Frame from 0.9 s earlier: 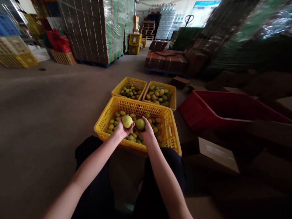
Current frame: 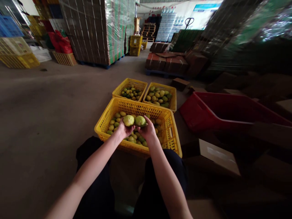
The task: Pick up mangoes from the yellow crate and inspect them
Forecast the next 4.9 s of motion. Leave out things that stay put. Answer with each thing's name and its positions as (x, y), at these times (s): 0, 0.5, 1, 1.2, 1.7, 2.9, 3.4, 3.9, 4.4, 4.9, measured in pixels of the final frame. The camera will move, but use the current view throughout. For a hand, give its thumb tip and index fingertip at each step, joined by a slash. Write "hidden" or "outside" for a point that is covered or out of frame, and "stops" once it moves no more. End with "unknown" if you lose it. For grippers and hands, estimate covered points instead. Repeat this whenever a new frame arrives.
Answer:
pale yellow mango: (129, 119) (131, 117) (127, 121) (127, 122) (128, 125) (134, 123) (136, 121) (140, 121) (144, 125) (141, 120)
green and yellow mango: (141, 121) (142, 120) (140, 122) (140, 121) (131, 114) (122, 119) (124, 118) (125, 116) (124, 120) (126, 116)
right hand: (143, 116)/(140, 118) (144, 113)/(143, 114) (144, 113)/(139, 115) (144, 112)/(142, 114) (121, 134)/(126, 118) (125, 127)/(132, 118) (129, 123)/(135, 117) (147, 112)/(138, 116) (150, 115)/(138, 117) (147, 114)/(140, 113)

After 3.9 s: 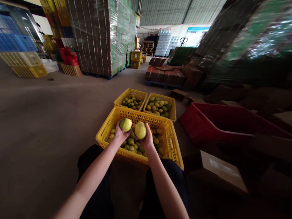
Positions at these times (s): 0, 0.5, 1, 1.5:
right hand: (146, 122)/(138, 125) (149, 125)/(138, 126) (146, 124)/(140, 122) (148, 122)/(144, 121)

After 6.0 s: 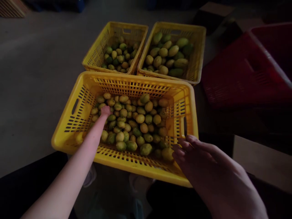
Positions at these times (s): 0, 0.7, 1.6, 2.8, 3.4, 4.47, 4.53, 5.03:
large yellow-green mango: hidden (145, 128) (245, 160) (84, 191) (109, 168) (119, 149) (120, 148) (109, 188)
small yellow mango: hidden hidden hidden (69, 147) (58, 165) (61, 172) (55, 173) (62, 186)
left hand: (114, 110)/(112, 108) (133, 99)/(118, 114) (134, 112)/(133, 109) (58, 126)/(73, 153) (64, 195)/(66, 148) (60, 195)/(76, 150) (51, 197)/(70, 149) outside/(78, 164)
right hand: (193, 143)/(192, 138) (179, 122)/(160, 119) (255, 140)/(233, 135) (75, 210)/(96, 170) (106, 154)/(112, 140) unknown

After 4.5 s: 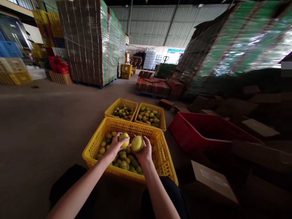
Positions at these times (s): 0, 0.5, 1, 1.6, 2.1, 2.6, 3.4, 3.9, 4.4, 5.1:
large yellow-green mango: (137, 144) (139, 146) (136, 148) (136, 145) (134, 150) (134, 147) (129, 145) (130, 145) (134, 146) (136, 142)
small yellow mango: (124, 140) (126, 143) (123, 139) (121, 138) (119, 145) (120, 142) (116, 139) (115, 137) (118, 140) (115, 134)
left hand: (131, 138)/(125, 136) (134, 144)/(129, 140) (123, 130)/(126, 134) (121, 130)/(124, 132) (121, 133)/(124, 143) (119, 130)/(126, 136) (116, 136)/(119, 133) (111, 133)/(114, 131) (119, 129)/(121, 134) (113, 129)/(118, 130)
right hand: (142, 136)/(138, 136) (143, 137)/(139, 136) (138, 137)/(134, 139) (139, 133)/(135, 137) (136, 138)/(131, 143) (138, 134)/(132, 139) (130, 138)/(127, 139) (130, 139)/(130, 139) (139, 133)/(132, 138) (140, 134)/(133, 136)

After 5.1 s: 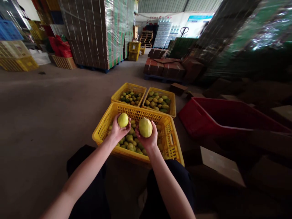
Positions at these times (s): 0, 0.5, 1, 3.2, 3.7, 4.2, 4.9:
large yellow-green mango: (146, 128) (142, 131) (146, 131) (141, 177) (130, 197) (150, 132) hidden
small yellow mango: (123, 120) (124, 124) (128, 129) hidden hidden hidden hidden
left hand: (121, 114)/(126, 115) (124, 116)/(129, 116) (129, 119)/(134, 120) unknown
right hand: (149, 120)/(142, 122) (146, 119)/(138, 124) (150, 119)/(141, 123) (131, 172)/(132, 168) (130, 180)/(128, 181) (160, 115)/(152, 116) (171, 184)/(170, 178)

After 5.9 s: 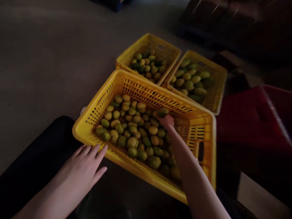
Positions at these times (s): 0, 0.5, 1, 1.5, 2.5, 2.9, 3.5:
large blemished yellow mango: hidden hidden hidden (145, 126) (95, 130) (93, 128) (124, 162)
round yellow mango: hidden hidden hidden hidden hidden (149, 120) outside
left hand: (103, 164)/(107, 149) (104, 164)/(107, 151) (107, 166)/(111, 150) (116, 134)/(116, 131) (87, 115)/(99, 111) (80, 114)/(94, 109) (119, 135)/(136, 146)

